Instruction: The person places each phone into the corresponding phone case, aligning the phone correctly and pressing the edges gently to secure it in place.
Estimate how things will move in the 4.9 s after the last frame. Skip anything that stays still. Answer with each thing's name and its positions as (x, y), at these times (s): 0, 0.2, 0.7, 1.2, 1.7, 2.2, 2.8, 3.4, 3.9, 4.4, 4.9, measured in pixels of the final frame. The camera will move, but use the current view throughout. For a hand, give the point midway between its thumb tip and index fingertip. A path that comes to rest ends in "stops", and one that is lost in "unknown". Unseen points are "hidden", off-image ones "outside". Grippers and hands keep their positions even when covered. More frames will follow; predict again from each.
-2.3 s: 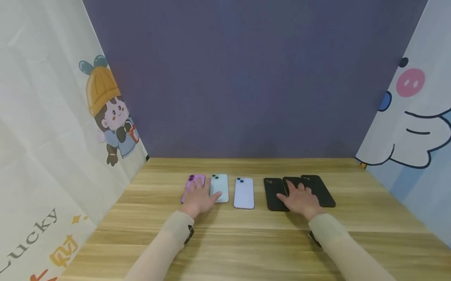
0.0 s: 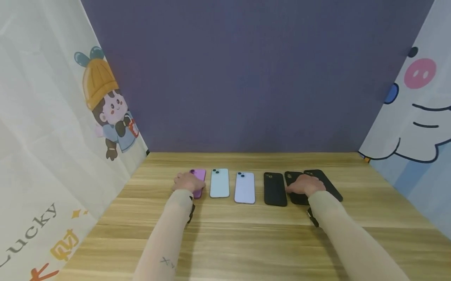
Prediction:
pink phone: (196, 183) (196, 183) (196, 184) (195, 184) (193, 184) (194, 186) (197, 184) (207, 180) (215, 180) (224, 181) (227, 183)
black phone case: (297, 188) (297, 188) (297, 188) (297, 188) (297, 188) (296, 188) (296, 185) (291, 181) (285, 179) (278, 179) (272, 180)
left hand: (197, 184) (197, 184) (196, 183) (195, 184) (191, 185) (185, 183) (191, 183) (204, 182) (212, 183) (219, 184) (223, 185)
right hand: (296, 188) (297, 188) (298, 187) (298, 187) (298, 188) (297, 188) (297, 187) (292, 183) (286, 181) (279, 186) (273, 185)

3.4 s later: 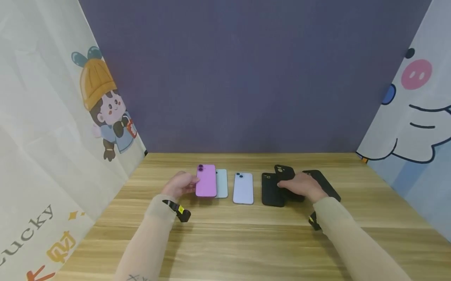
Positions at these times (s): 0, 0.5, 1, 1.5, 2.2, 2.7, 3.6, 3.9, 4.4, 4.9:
pink phone: (206, 180) (214, 181) (222, 182) (226, 184) (233, 186) (238, 185) (241, 187) (241, 187) (243, 187) (244, 188)
black phone case: (289, 182) (284, 180) (276, 180) (270, 180) (262, 181) (257, 182) (251, 184) stops
left hand: (202, 182) (210, 183) (218, 185) (222, 185) (229, 187) (234, 188) (240, 187) stops
right hand: (290, 183) (285, 181) (277, 186) (271, 186) (262, 184) (258, 186) (253, 189) stops

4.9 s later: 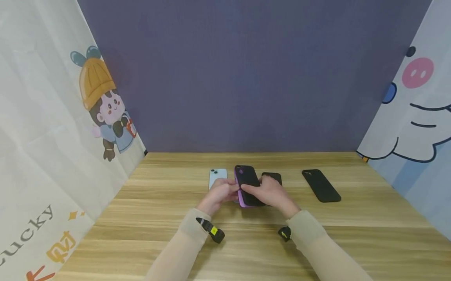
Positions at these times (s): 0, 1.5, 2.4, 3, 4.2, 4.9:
pink phone: (245, 188) (247, 188) (251, 195) hidden hidden hidden
left hand: (243, 188) (242, 184) (248, 189) (250, 194) (239, 183) (240, 180)
right hand: (253, 188) (257, 188) (264, 180) (272, 175) stops

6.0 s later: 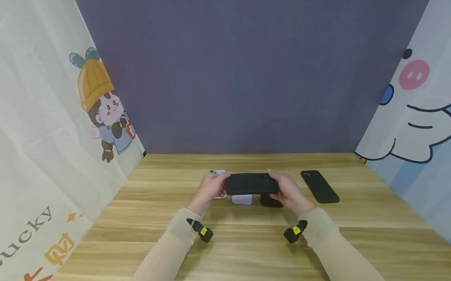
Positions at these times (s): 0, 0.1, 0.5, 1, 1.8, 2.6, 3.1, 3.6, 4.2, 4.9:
black phone case: (252, 183) (252, 183) (251, 186) (250, 185) (253, 182) (253, 182) (253, 183) (253, 185) (250, 195) (248, 203)
left hand: (232, 180) (233, 180) (233, 181) (233, 180) (236, 183) (233, 188) (232, 190) (236, 180) (247, 196) (251, 207)
right hand: (269, 175) (269, 175) (267, 176) (267, 176) (270, 175) (271, 174) (272, 175) (270, 176) (262, 183) (256, 187)

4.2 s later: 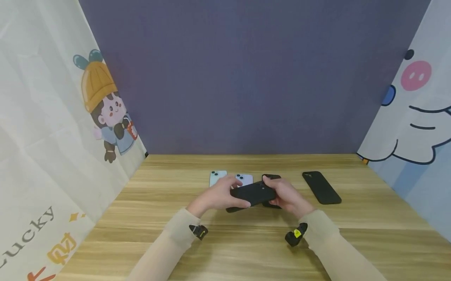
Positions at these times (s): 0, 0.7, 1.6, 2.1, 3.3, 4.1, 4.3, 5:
black phone case: (251, 196) (249, 204) (236, 192) (230, 187) (213, 187) (198, 185) (194, 185) (192, 185)
left hand: (248, 196) (252, 207) (240, 195) (233, 187) (215, 186) (201, 183) (198, 186) (195, 186)
right hand: (264, 183) (258, 188) (263, 186) (270, 189) (274, 194) (273, 200) stops

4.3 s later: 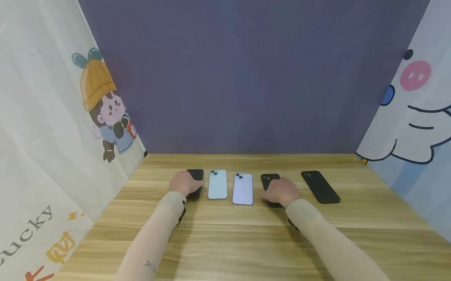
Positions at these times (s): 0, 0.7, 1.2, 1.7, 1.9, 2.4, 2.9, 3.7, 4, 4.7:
left hand: (198, 185) (195, 185) (194, 181) (200, 180) (209, 183) (219, 185) (222, 186) (220, 185) (217, 184) (213, 182)

